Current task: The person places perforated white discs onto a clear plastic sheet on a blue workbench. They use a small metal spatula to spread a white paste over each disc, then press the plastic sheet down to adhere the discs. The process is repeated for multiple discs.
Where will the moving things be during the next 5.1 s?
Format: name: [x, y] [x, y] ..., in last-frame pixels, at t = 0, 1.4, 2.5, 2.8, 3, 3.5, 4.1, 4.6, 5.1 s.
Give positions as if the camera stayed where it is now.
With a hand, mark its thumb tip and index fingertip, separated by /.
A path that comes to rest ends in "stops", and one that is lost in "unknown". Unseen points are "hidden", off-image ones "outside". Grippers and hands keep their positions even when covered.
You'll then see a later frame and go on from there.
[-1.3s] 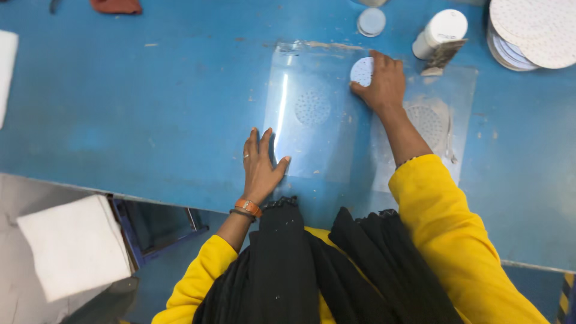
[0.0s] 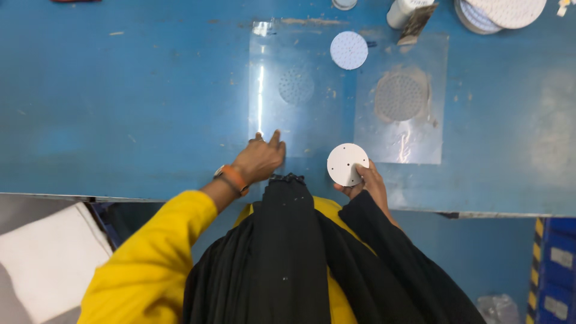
small white perforated disc: [348, 165] [305, 125] [301, 118] [300, 114] [301, 110] [301, 101] [301, 96] stops
clear plastic stencil sheet: [301, 90] [300, 65] [302, 88] stops
left hand: [270, 154]/[278, 137] [276, 112]/[283, 107] [265, 157]/[275, 142] [265, 158]/[276, 142] [265, 159]/[275, 142] [274, 168]/[279, 140] stops
right hand: [361, 164]/[354, 152] [309, 147]/[328, 125] [311, 135]/[310, 112] [299, 132]/[317, 115] [306, 125]/[322, 102] [307, 117]/[320, 97] [307, 113]/[319, 95] stops

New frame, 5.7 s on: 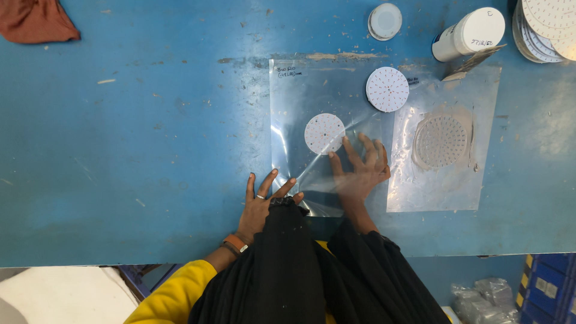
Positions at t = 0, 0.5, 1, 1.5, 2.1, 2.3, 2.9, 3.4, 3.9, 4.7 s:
left hand: [298, 222]/[304, 194] [299, 221]/[304, 194] [301, 224]/[305, 199] [299, 222]/[305, 200] [269, 210]/[290, 181] [281, 202]/[296, 177] [285, 201]/[293, 178] [285, 201]/[294, 180] [285, 202]/[293, 178] [289, 205]/[294, 178]
right hand: [329, 155]/[344, 142] [337, 157]/[351, 140] [327, 185]/[332, 161] [323, 183]/[330, 158] [326, 200]/[336, 173] [324, 201]/[337, 175] [324, 200]/[336, 175] [322, 187]/[338, 162] [320, 178]/[336, 155] [318, 182]/[336, 155]

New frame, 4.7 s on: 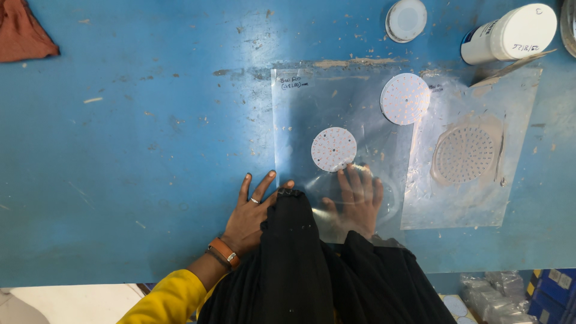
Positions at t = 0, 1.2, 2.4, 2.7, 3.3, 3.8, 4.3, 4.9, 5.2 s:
right hand: [323, 199]/[341, 171] [320, 198]/[339, 171] [333, 191]/[341, 170] [332, 191]/[341, 172] [332, 190]/[341, 168] [335, 183]/[343, 163] [341, 187]/[344, 165] stops

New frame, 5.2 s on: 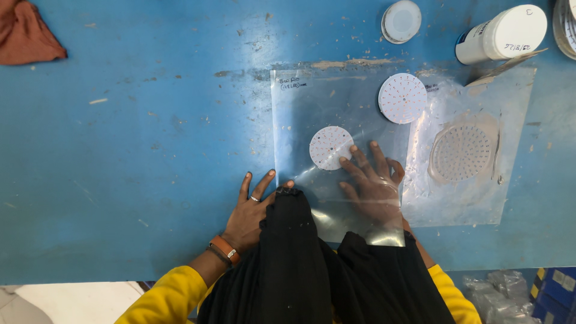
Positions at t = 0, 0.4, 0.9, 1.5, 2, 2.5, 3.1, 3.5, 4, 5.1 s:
left hand: [288, 220]/[297, 197] [288, 221]/[296, 197] [289, 222]/[296, 197] [289, 220]/[297, 193] [286, 211]/[299, 193] [285, 208]/[299, 190] [290, 213]/[296, 192] [289, 212]/[296, 192] [290, 213]/[296, 191] [279, 209]/[298, 190]
right hand: [344, 186]/[344, 161] [342, 185]/[342, 161] [342, 184]/[343, 161] [337, 181]/[339, 155] [333, 186]/[343, 157] [336, 178]/[340, 154] [338, 181]/[340, 157] [336, 177]/[338, 156] [340, 180]/[341, 157] [339, 181]/[340, 160]

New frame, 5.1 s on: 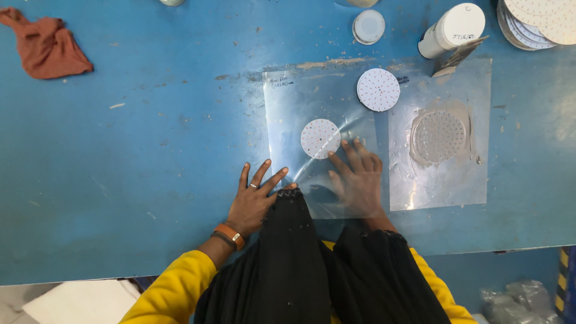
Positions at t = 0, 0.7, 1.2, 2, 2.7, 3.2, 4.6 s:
small white perforated disc: [320, 139] [320, 139] [324, 136] [345, 152] [348, 146] [346, 140] [349, 133]
clear plastic stencil sheet: [325, 141] [323, 142] [332, 119] [362, 117] [354, 124] [345, 123] [352, 130]
left hand: [277, 205]/[294, 187] [284, 204]/[294, 186] [288, 174]/[297, 156] [321, 154]/[321, 142] [326, 176]/[329, 164] [313, 192]/[326, 176] [322, 207]/[333, 182]
right hand: [332, 176]/[331, 155] [331, 172]/[330, 154] [332, 169]/[333, 150] [347, 172]/[350, 144] [342, 167]/[359, 141] [351, 162]/[364, 140] [355, 152]/[372, 131]

